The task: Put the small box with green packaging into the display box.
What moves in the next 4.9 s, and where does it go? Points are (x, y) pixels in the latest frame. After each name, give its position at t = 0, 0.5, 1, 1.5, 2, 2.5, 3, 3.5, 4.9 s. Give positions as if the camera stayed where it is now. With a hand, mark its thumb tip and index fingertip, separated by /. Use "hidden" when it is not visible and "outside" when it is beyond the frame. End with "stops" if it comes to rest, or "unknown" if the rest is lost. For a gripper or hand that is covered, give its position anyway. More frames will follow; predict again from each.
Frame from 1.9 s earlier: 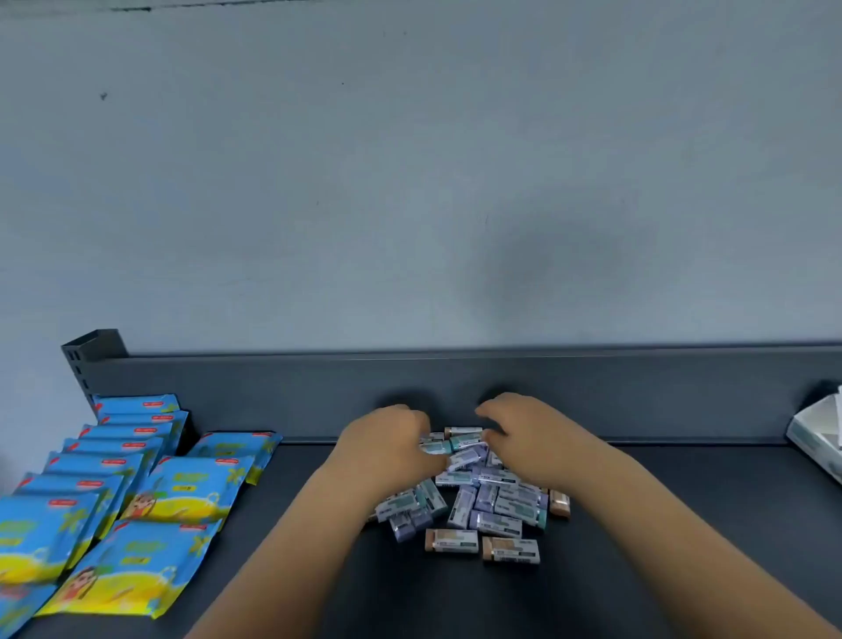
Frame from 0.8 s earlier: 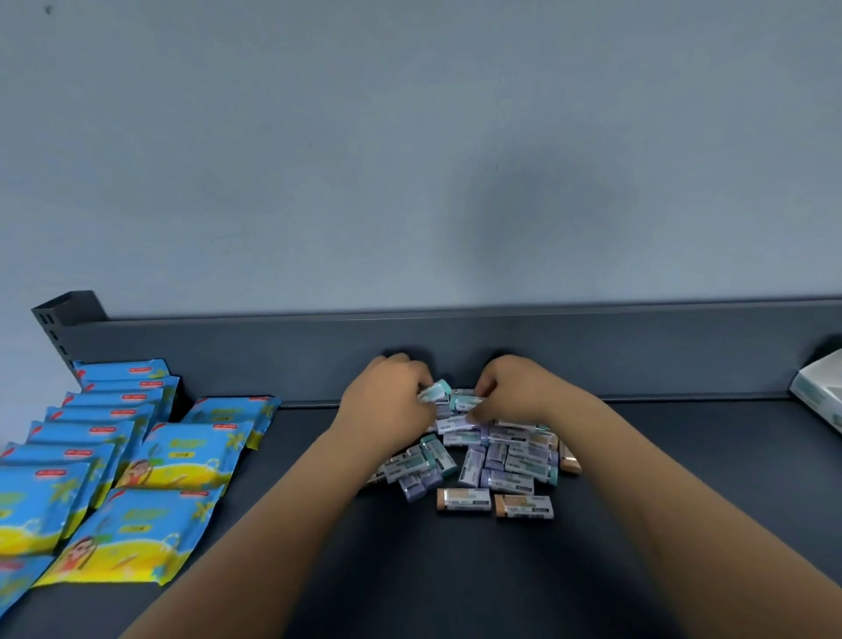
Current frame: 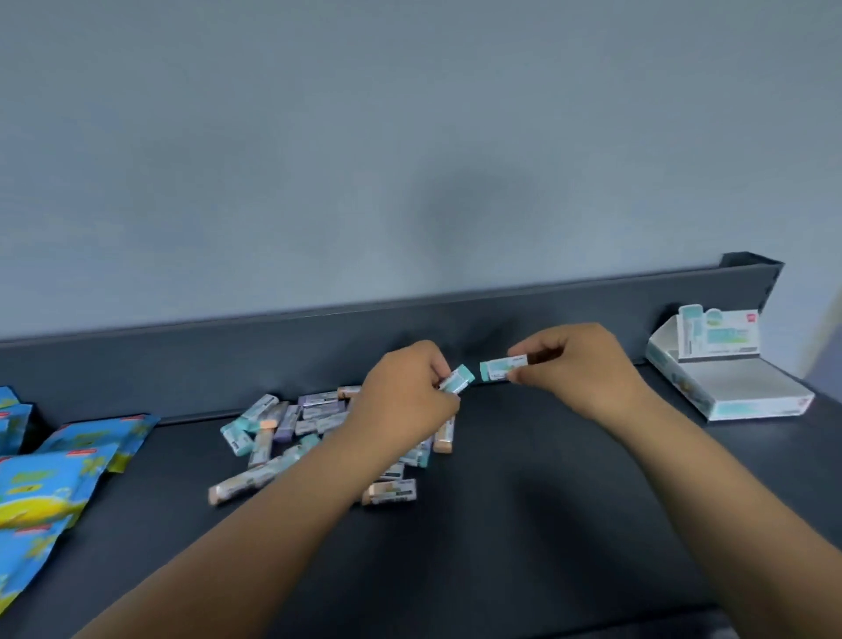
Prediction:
small green eraser box: (457, 379) (609, 397) (666, 369) (715, 366) (717, 372) (718, 371) (708, 366) (701, 360) (745, 401)
small green eraser box: (503, 368) (694, 368) (756, 343) (725, 347) (715, 353) (706, 359) (737, 381) (734, 399) hidden
left hand: (448, 397)/(446, 381) (636, 409)/(606, 389) (685, 366)/(662, 360) (715, 373)/(719, 362) (715, 380)/(721, 370) (719, 379)/(722, 367) (704, 373)/(711, 364) (705, 367)/(701, 357) (761, 431)/(733, 402)
right hand: (509, 374)/(508, 360) (695, 377)/(691, 361) (750, 349)/(758, 335) (723, 350)/(719, 341) (695, 359)/(720, 367) (702, 359)/(718, 365) (735, 387)/(740, 381) (729, 398)/(725, 400) (752, 396)/(754, 400)

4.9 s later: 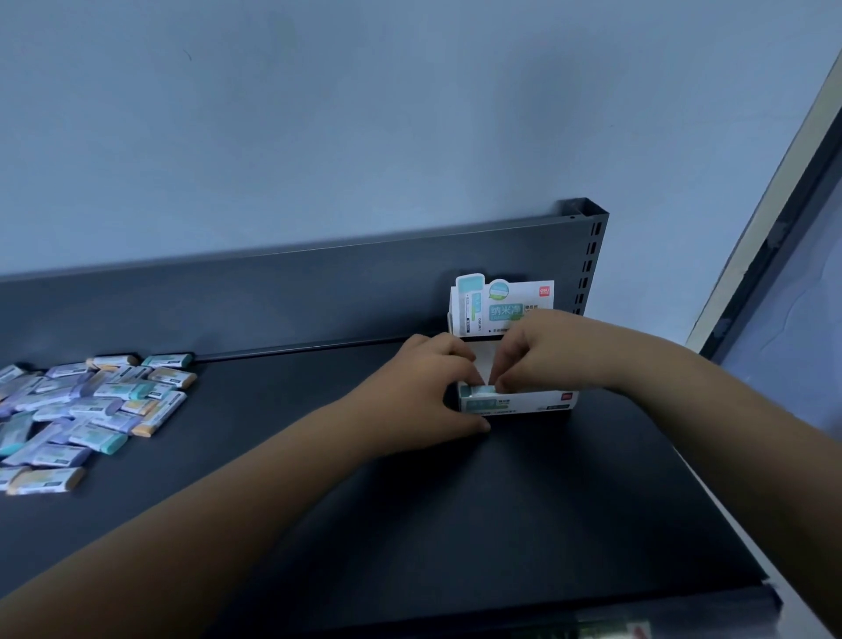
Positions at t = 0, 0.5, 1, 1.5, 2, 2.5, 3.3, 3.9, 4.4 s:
small green eraser box: hidden hidden hidden outside outside outside outside outside (180, 388)
small green eraser box: hidden hidden hidden hidden hidden (71, 394) (7, 408) (16, 401) (229, 388)
left hand: (490, 425)/(484, 388) (496, 417)/(484, 385) (382, 370)/(364, 344) (236, 427)/(218, 414) (138, 448)/(137, 430) outside outside outside (164, 410)/(174, 357)
right hand: (494, 383)/(489, 388) (496, 374)/(483, 384) (407, 357)/(407, 343) (258, 419)/(287, 377) (126, 440)/(157, 396) (70, 401)/(90, 394) outside/(5, 416) (12, 416)/(36, 388) (219, 400)/(244, 384)

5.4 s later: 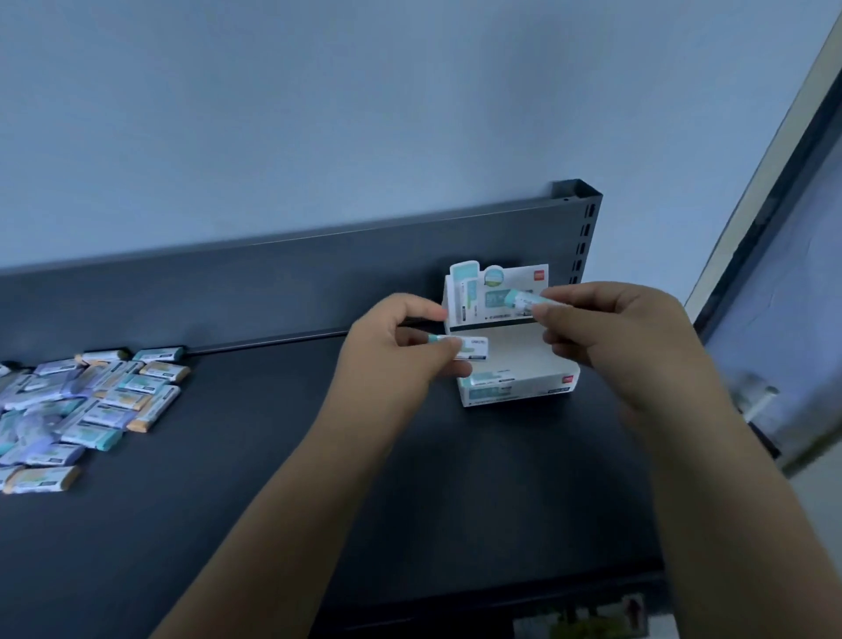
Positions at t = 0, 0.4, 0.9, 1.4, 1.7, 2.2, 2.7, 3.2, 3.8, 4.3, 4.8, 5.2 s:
small green eraser box: (460, 348) (507, 351) (509, 369) (507, 369) (509, 378) (492, 388) stops
small green eraser box: (529, 302) (538, 317) (530, 321) (538, 331) (532, 356) (525, 350) (490, 360) (482, 366) (474, 381) (479, 382) (495, 378) (493, 383)
white cardboard display box: (507, 347) (507, 347) (507, 347) (507, 347) (507, 347) (507, 347) (501, 348) (493, 348) (489, 352) (503, 354) stops
left hand: (453, 344)/(447, 326) (515, 346)/(506, 343) (500, 363)/(495, 361) (500, 369)/(505, 362) (505, 375)/(506, 359) (495, 395)/(503, 353) (474, 402)/(476, 373) (471, 399)/(469, 375) (467, 399)/(465, 354) (476, 389)/(465, 353) (492, 399)/(469, 342) (493, 401)/(470, 347)
right hand: (534, 305)/(542, 296) (533, 323)/(539, 315) (526, 324)/(529, 315) (535, 334)/(533, 313) (545, 338)/(533, 330) (536, 333)/(526, 328) (497, 346)/(496, 351) (481, 342)/(507, 366) (485, 371)/(482, 381) (492, 371)/(473, 371) (527, 351)/(490, 358) (525, 360)/(497, 367)

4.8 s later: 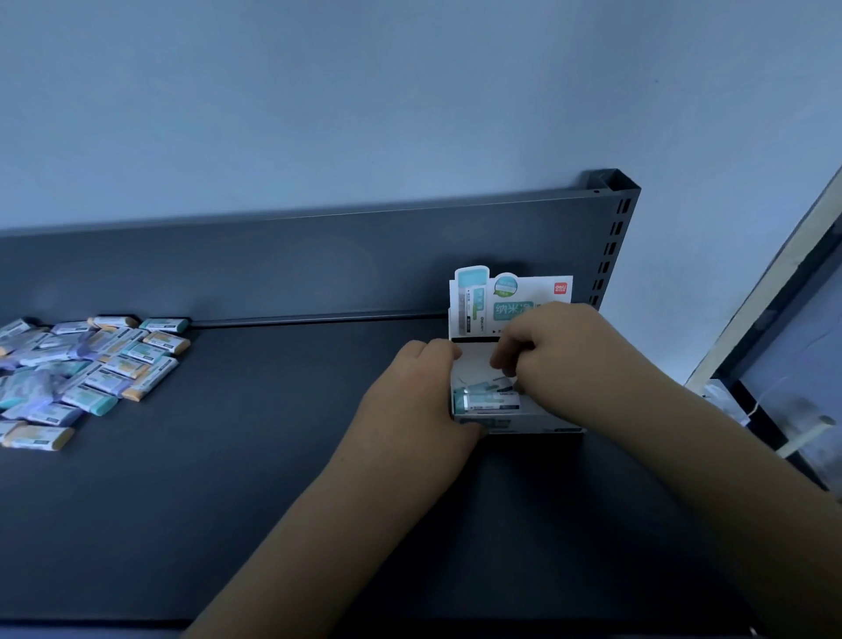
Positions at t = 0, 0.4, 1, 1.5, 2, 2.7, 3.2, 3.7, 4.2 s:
small green eraser box: hidden hidden hidden (6, 333) (6, 333) (6, 333) (6, 333) (5, 331) outside
small green eraser box: (164, 324) (164, 324) (164, 324) (164, 324) (164, 324) (141, 326) (198, 324) (189, 338) (109, 317)
left hand: (483, 410)/(466, 343) (484, 411)/(467, 348) (422, 360)/(386, 318) (187, 429)/(194, 405) (41, 456)/(99, 409) outside outside outside outside
right hand: (529, 360)/(489, 363) (527, 370)/(496, 373) (449, 344)/(458, 338) (187, 406)/(232, 384) (34, 434)/(80, 387) (32, 339)/(54, 343) (131, 335)/(151, 326) (131, 349)/(148, 338) (44, 330)/(53, 332)

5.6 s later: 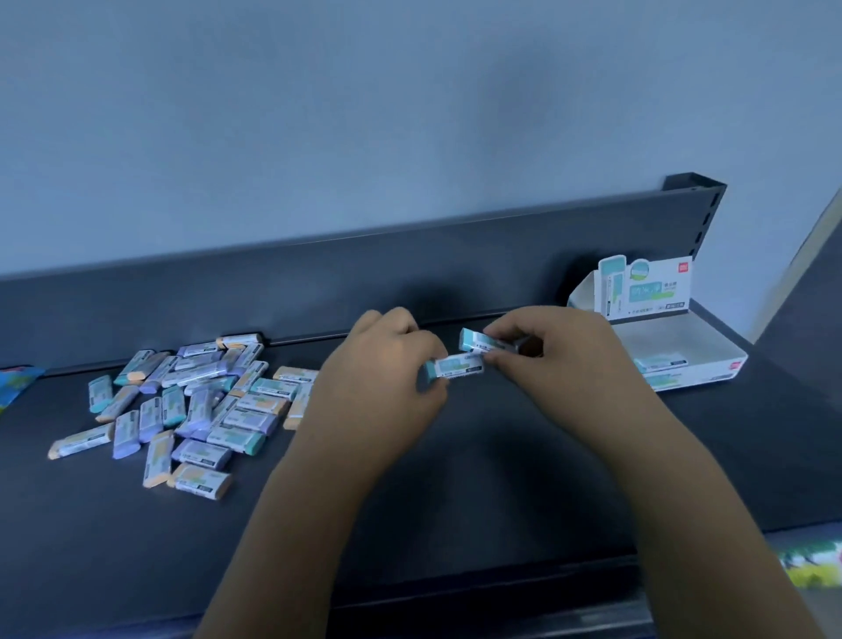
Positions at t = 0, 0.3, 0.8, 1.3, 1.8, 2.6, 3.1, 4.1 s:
small green eraser box: (455, 366) (539, 350) (626, 318) (619, 337) (637, 335) (659, 318) (657, 340) (645, 349)
small green eraser box: (484, 343) (578, 321) (687, 312) (646, 346) (660, 348) (660, 348) hidden hidden
left hand: (438, 371)/(445, 359) (532, 355)/(534, 345) (626, 327)/(632, 313) (623, 346)/(622, 333) (643, 341)/(642, 327) (698, 384)/(668, 282) (668, 392)/(649, 316) (664, 393)/(644, 342)
right hand: (486, 351)/(486, 346) (577, 329)/(574, 323) (685, 317)/(675, 313) (665, 334)/(642, 338) (676, 310)/(644, 322) (672, 301)/(665, 293) (664, 323)/(667, 317) (667, 326)/(652, 332)

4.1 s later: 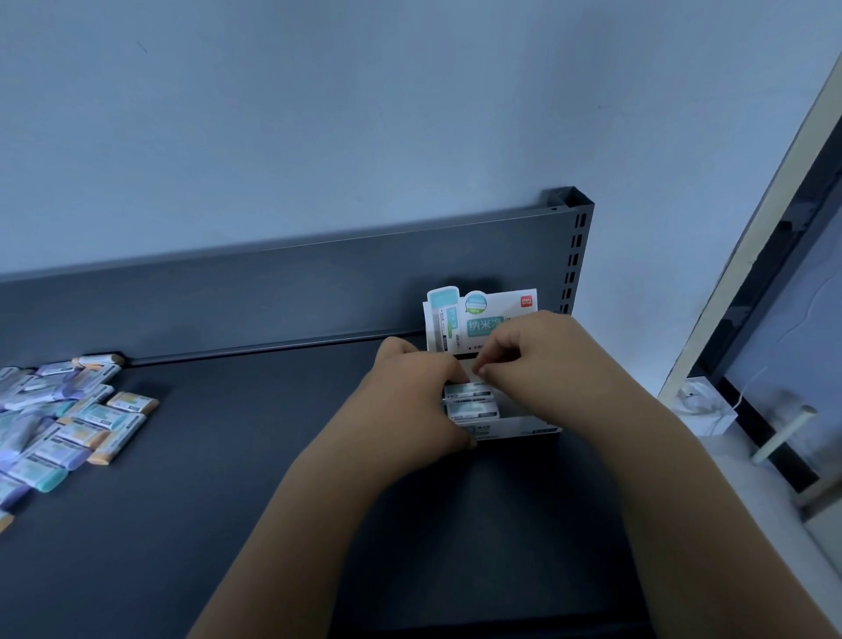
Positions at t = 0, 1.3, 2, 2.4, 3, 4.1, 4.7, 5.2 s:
small green eraser box: outside outside outside outside outside (18, 384) (72, 384) (72, 399)
left hand: (477, 443)/(473, 383) (309, 392)/(298, 363) outside outside outside outside outside outside
right hand: (487, 368)/(470, 374) (315, 373)/(329, 345) outside outside outside outside/(6, 406) (48, 401)/(44, 414) (44, 415)/(40, 419)

